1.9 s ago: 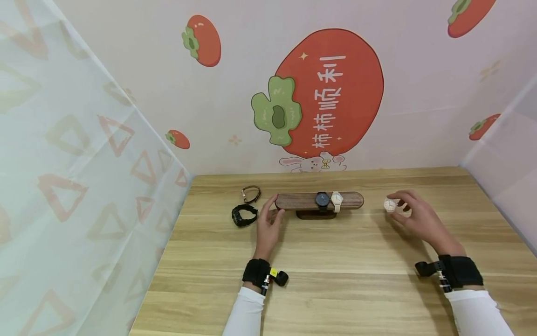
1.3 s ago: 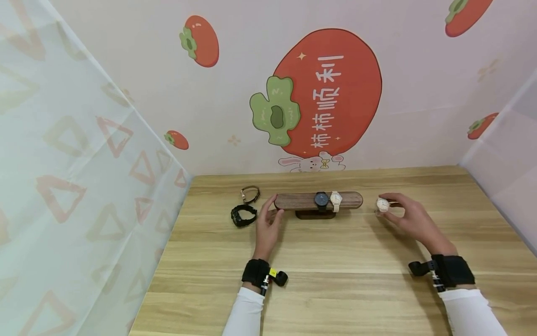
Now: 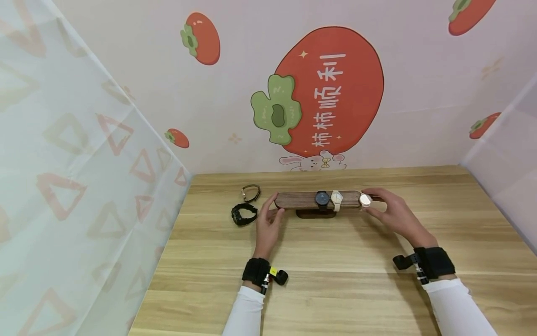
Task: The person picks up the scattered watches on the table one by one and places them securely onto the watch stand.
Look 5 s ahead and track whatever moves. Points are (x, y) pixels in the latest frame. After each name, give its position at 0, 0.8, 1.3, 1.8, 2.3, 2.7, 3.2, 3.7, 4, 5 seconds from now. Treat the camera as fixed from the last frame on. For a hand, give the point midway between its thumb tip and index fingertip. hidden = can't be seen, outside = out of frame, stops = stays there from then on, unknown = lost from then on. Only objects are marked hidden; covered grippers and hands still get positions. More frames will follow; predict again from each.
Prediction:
white watch with cream strap: (365, 200) (363, 199) (363, 199) (360, 199) (358, 199) (355, 198) (353, 199) (352, 198) (351, 198) hidden
right hand: (361, 201) (358, 200) (358, 200) (356, 200) (353, 200) (350, 200) stops

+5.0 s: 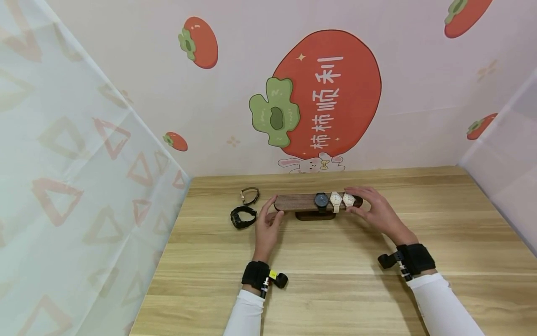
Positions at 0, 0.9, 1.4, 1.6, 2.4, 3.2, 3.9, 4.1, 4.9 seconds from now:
chunky black sports watch: (243, 217) (243, 217) (243, 217) (243, 217) (243, 217) (246, 218) (246, 222) (246, 223) (252, 226)
left hand: (275, 205) (276, 205) (276, 205) (276, 206) (271, 215) (241, 223) (233, 221) (235, 223) (245, 227)

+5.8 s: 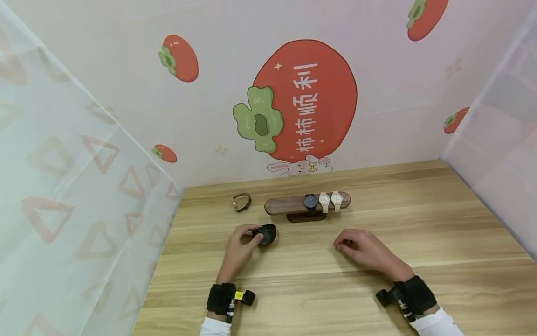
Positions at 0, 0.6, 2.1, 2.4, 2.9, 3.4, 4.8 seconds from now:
chunky black sports watch: (265, 234) (283, 237) (305, 229) (306, 228) (306, 226) stops
left hand: (258, 233) (277, 235) (299, 224) stops
right hand: (332, 249) (327, 247) (308, 231) (310, 229) (310, 228) (313, 226) (308, 225)

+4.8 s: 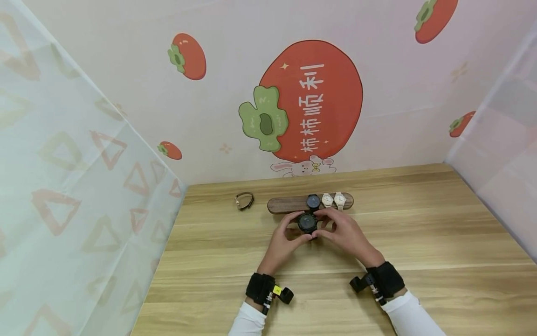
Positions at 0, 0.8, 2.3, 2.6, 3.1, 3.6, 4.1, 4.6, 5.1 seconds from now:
chunky black sports watch: (307, 223) (309, 227) (307, 228) (306, 228) (306, 228) (305, 228) (300, 226) (292, 225) (285, 223)
left hand: (304, 225) (306, 226) (304, 227) (303, 227) (303, 228) (303, 228) (297, 226) (289, 224) (281, 222)
right hand: (310, 225) (308, 229) (326, 210) (337, 200) (342, 201) stops

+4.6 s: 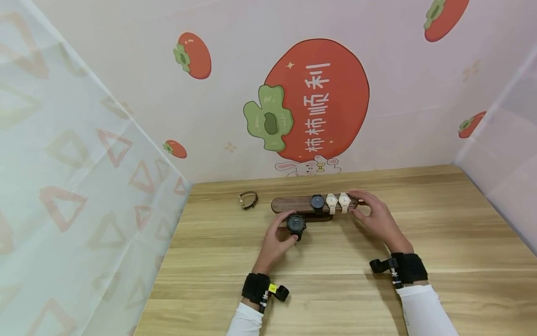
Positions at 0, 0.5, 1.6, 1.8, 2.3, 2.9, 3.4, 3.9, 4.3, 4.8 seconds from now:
chunky black sports watch: (295, 225) (288, 223) (275, 220) (272, 219) (268, 216) (267, 212) (269, 208) (273, 205) (276, 205) (278, 204)
left hand: (293, 224) (284, 222) (271, 220) (269, 219) (263, 216) (263, 212) (265, 208) (269, 205) stops

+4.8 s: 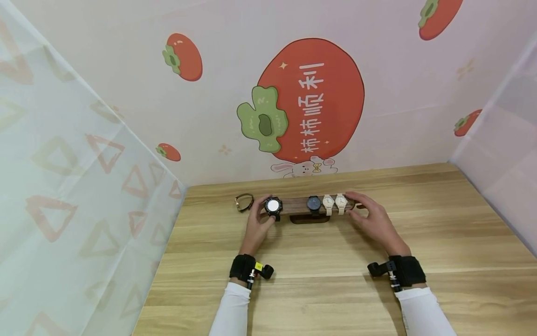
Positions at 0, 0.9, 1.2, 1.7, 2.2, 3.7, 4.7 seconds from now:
chunky black sports watch: (274, 206) (279, 207) (281, 206) (282, 206) (285, 206) (296, 205) (297, 205)
left hand: (269, 206) (274, 207) (276, 207) (277, 207) (280, 207) (291, 206) (291, 206)

